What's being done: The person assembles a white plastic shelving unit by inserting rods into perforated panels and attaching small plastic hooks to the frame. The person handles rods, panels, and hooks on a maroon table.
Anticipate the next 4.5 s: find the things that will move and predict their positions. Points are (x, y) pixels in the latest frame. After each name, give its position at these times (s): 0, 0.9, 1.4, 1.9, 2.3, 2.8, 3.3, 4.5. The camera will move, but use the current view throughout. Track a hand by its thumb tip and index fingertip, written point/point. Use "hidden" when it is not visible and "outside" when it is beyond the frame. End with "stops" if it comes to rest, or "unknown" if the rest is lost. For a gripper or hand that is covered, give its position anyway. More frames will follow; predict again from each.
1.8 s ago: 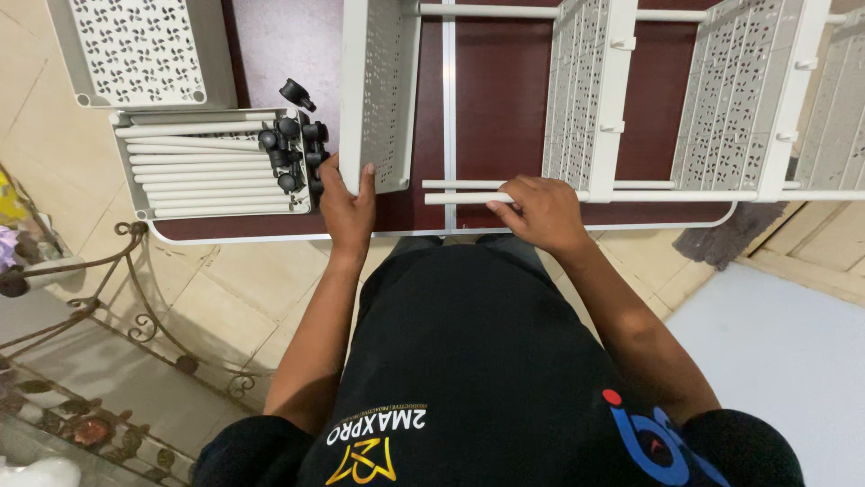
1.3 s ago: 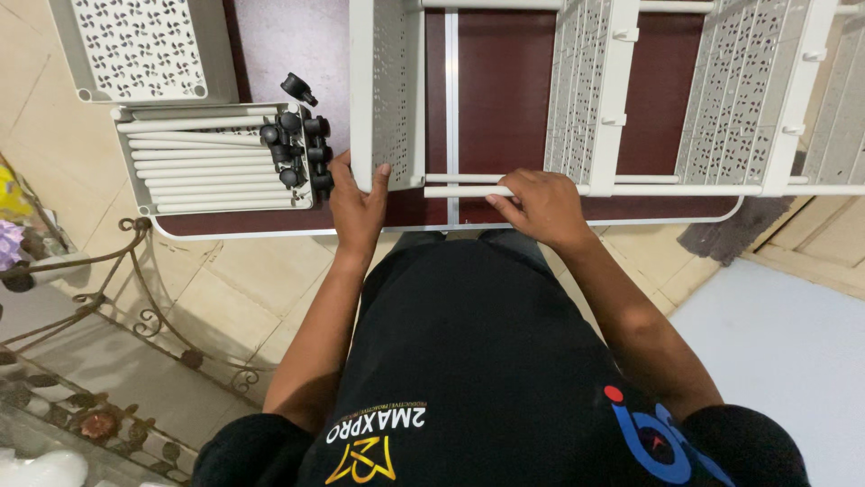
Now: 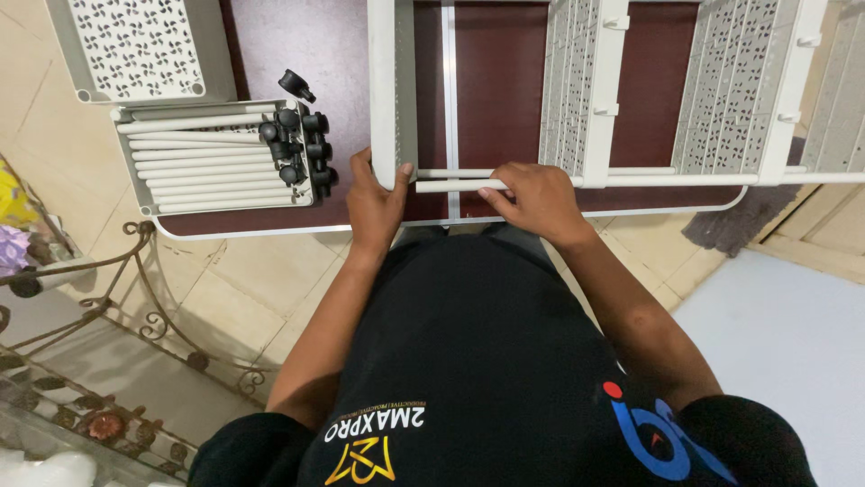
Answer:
white perforated shelf tray: (393, 81) (401, 78) (405, 76) (417, 74) (410, 65) (416, 48) stops
white shelving unit frame: (624, 87) (625, 88) (627, 90) (639, 87) (636, 76) (639, 69) (637, 67) (633, 76)
left hand: (408, 164)/(377, 148) (391, 155)/(388, 130) (400, 157)/(395, 126) (398, 120)/(401, 117) (391, 120)/(406, 111) (434, 131)/(402, 104) (443, 128)/(407, 91) (434, 137)/(399, 76)
right hand: (481, 190)/(498, 187) (477, 187)/(485, 180) (477, 182)/(478, 172) (443, 190)/(454, 180) (436, 182)/(455, 183) (442, 184)/(454, 182) (470, 188)/(486, 175) (479, 184)/(494, 175)

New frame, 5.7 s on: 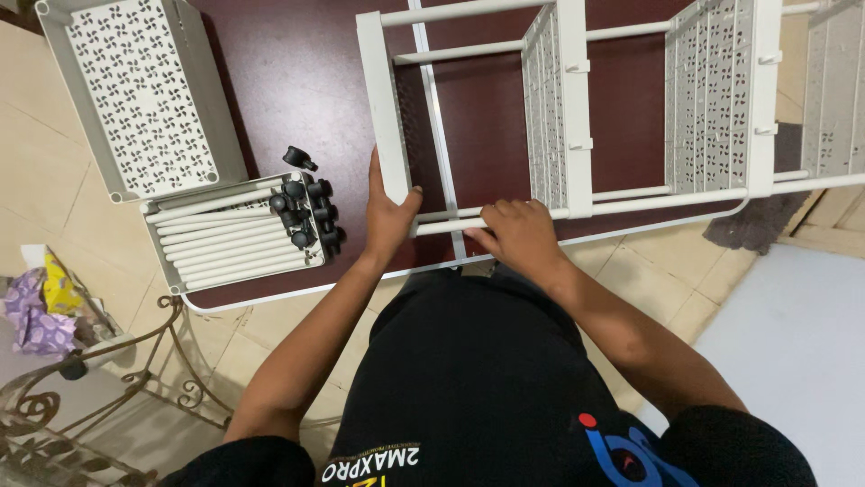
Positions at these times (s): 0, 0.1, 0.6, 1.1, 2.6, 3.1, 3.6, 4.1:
white perforated shelf tray: (389, 115) (388, 114) (384, 111) (383, 110) (381, 124) (383, 108) (362, 142) (335, 163)
left hand: (417, 190)/(374, 142) (416, 191)/(374, 143) (412, 190)/(372, 142) (411, 188)/(372, 141) (411, 241)/(398, 204) (412, 227)/(395, 204) (395, 238)/(377, 197) (352, 224)/(360, 199)
right hand: (467, 232)/(489, 223) (465, 232)/(492, 225) (461, 228)/(489, 224) (459, 227)/(466, 215) (537, 229)/(564, 206) (553, 203)/(565, 196) (571, 171)/(598, 163) (561, 126)/(588, 116)

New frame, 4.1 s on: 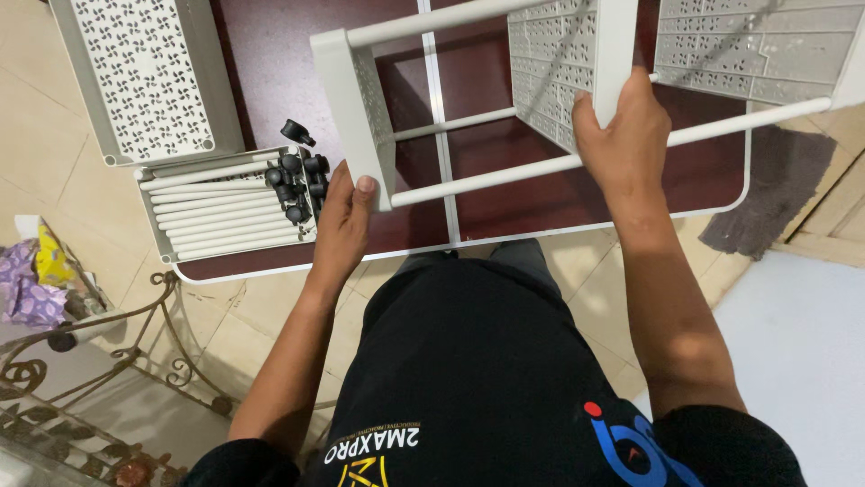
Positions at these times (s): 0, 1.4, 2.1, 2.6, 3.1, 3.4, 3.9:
white perforated shelf tray: (354, 115) (338, 75) (339, 82) (343, 74) stops
white shelving unit frame: (608, 68) (581, 40) (571, 44) (576, 33) stops
left hand: (368, 178)/(376, 157) (352, 108)/(304, 51) (331, 83)/(312, 56) (368, 101)/(318, 52) stops
right hand: (583, 94)/(611, 85) (447, 161)/(453, 120) (422, 159)/(464, 150) (418, 161)/(429, 142) (402, 160)/(441, 153) (402, 159)/(433, 153) (439, 159)/(461, 144)

